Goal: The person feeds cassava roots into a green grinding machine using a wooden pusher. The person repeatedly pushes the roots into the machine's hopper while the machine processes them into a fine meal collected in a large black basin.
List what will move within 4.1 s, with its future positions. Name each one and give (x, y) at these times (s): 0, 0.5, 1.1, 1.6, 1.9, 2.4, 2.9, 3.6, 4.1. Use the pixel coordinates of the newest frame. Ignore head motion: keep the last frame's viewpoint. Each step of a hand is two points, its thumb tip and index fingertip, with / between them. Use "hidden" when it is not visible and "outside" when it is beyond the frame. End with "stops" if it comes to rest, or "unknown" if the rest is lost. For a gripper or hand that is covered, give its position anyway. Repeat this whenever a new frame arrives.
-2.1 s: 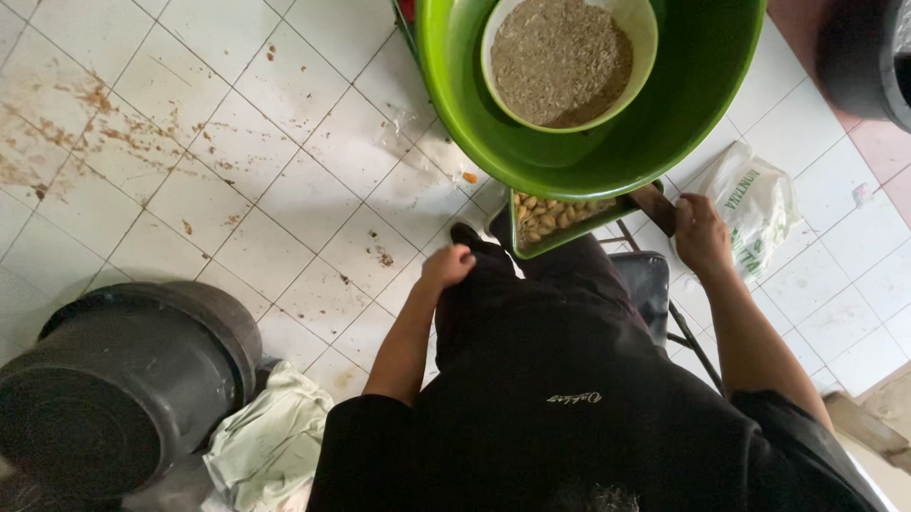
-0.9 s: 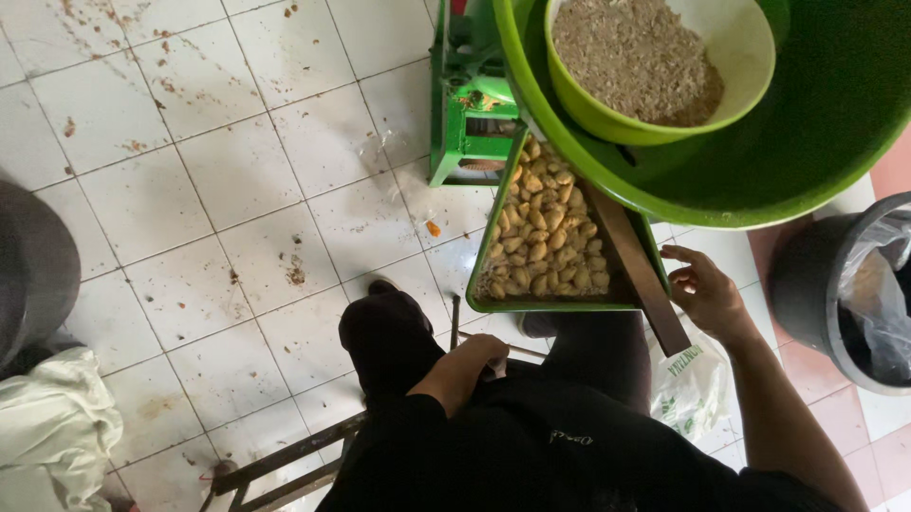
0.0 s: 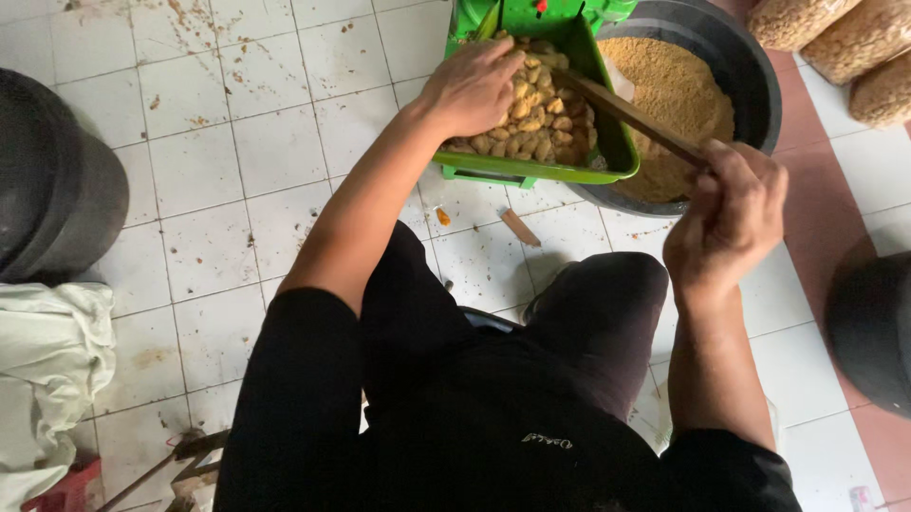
flat wooden pusher: (638, 121) (620, 117) (587, 88) (585, 93) (565, 86) (571, 91) (565, 88) (638, 129) (612, 127)
pile of cassava root pieces: (534, 117) (515, 123) (525, 118) (528, 119) (516, 115) (520, 116) (516, 111) (524, 116) (527, 113)
left hand: (505, 81)/(516, 47) (522, 97)/(524, 79) (509, 120)/(514, 96) (512, 116)/(515, 94) (508, 112)/(510, 96) (507, 111)/(508, 95) (511, 114)/(514, 88) stops
right hand: (721, 164)/(710, 147) (632, 176)/(650, 160) (609, 145)/(628, 131) (629, 166)/(632, 150) (591, 164)/(598, 140) (621, 170)/(623, 151) (597, 169)/(600, 144) (749, 212)/(742, 211) (684, 195)/(689, 190)

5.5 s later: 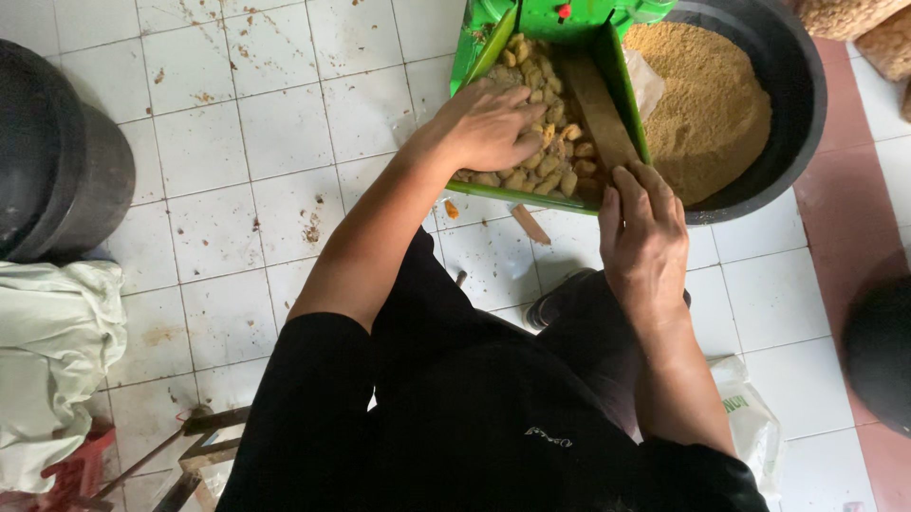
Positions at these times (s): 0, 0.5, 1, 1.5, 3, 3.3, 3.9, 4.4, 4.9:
flat wooden pusher: (598, 114) (598, 115) (652, 148) (594, 120) (683, 174) (666, 164) (631, 145) (623, 152) (634, 155)
right hand: (612, 189)/(622, 168) (611, 188)/(622, 168) (706, 184)/(712, 197) (622, 192)/(629, 176) (783, 222)/(783, 211) (725, 216)/(735, 218) (678, 218)/(683, 213) (633, 231)/(652, 233) (642, 235)/(654, 245)

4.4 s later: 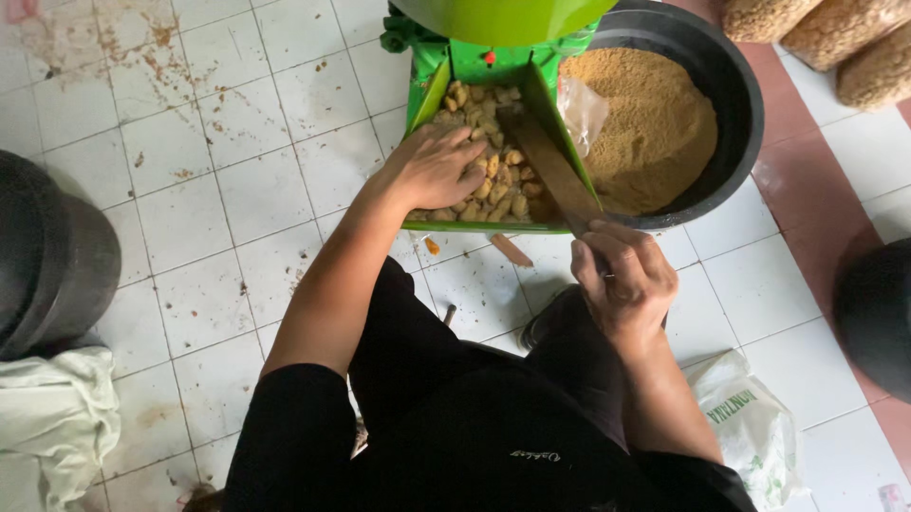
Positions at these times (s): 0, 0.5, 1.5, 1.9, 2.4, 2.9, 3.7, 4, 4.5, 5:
flat wooden pusher: (554, 171) (565, 172) (567, 167) (564, 163) (569, 162) (565, 158) (558, 150) (550, 143) (627, 175) (595, 181)
right hand: (577, 240)/(592, 240) (588, 244)/(599, 251) (574, 242)/(594, 230) (576, 231)/(592, 219) (585, 227)/(603, 215) (576, 209)/(594, 202) (562, 227)/(585, 207) (546, 207)/(565, 185) (706, 212)/(719, 224) (657, 198)/(679, 212)

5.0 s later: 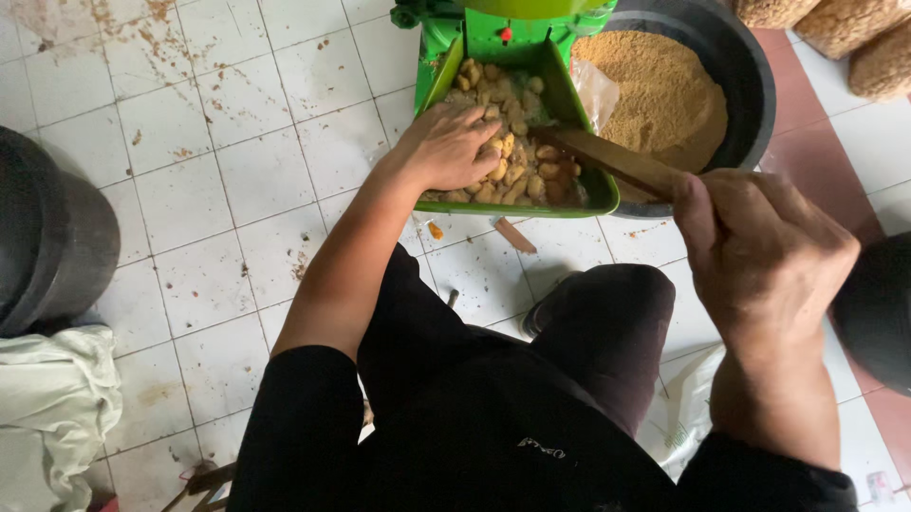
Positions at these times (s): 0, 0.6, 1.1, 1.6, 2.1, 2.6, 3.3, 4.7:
flat wooden pusher: (619, 162) (563, 128) (560, 116) (583, 136) (576, 132) (559, 126) (624, 144) (571, 148)
right hand: (683, 181)/(705, 196) (594, 190)/(603, 187) (569, 190)/(586, 172) (627, 179)/(637, 184) (610, 178)/(621, 174) (579, 183)/(590, 169) (709, 191)/(714, 198) (588, 182)/(598, 182)

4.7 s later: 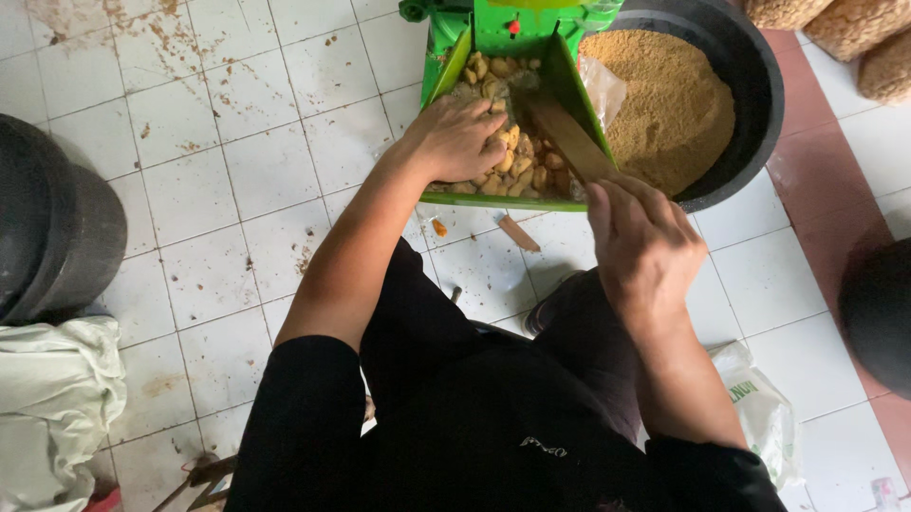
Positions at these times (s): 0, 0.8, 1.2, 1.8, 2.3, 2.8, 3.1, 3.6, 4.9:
flat wooden pusher: (572, 142) (560, 122) (553, 113) (661, 156) (615, 157) (574, 117) (564, 110) (594, 147) (582, 134)
right hand: (589, 176)/(599, 176) (568, 192)/(588, 174) (556, 178)/(572, 157) (742, 187)/(748, 186) (670, 185)/(685, 180) (603, 167)/(610, 164) (586, 158)/(594, 150) (638, 206)/(647, 200) (599, 174)/(608, 169)

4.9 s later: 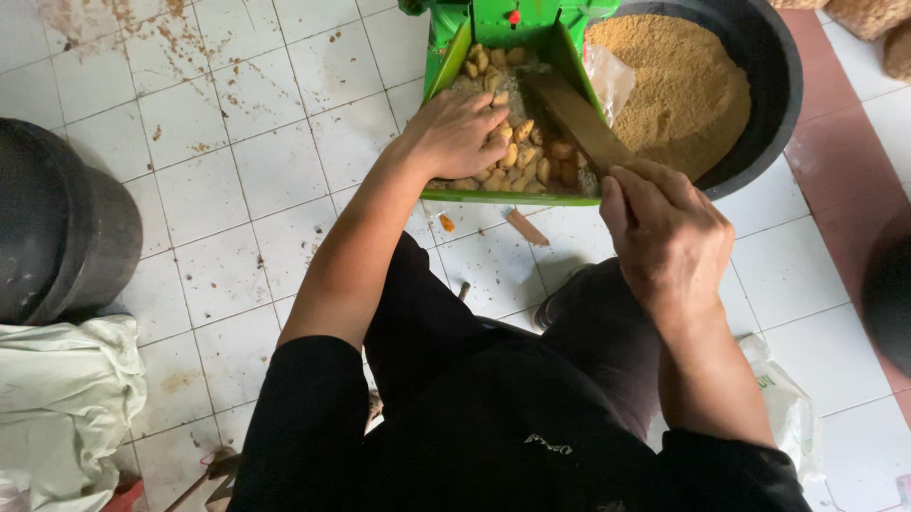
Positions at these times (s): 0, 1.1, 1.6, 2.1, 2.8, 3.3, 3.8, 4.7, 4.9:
flat wooden pusher: (582, 125) (608, 132) (699, 204) (656, 182) (578, 131) (583, 107) (567, 114) (598, 147) (575, 125)
right hand: (601, 166)/(610, 161) (668, 190)/(677, 186) (754, 225)/(761, 222) (719, 224)/(732, 217) (605, 185)/(613, 182) (609, 134)/(619, 141) (595, 156)/(605, 158) (637, 203)/(647, 198) (605, 182)/(615, 181)

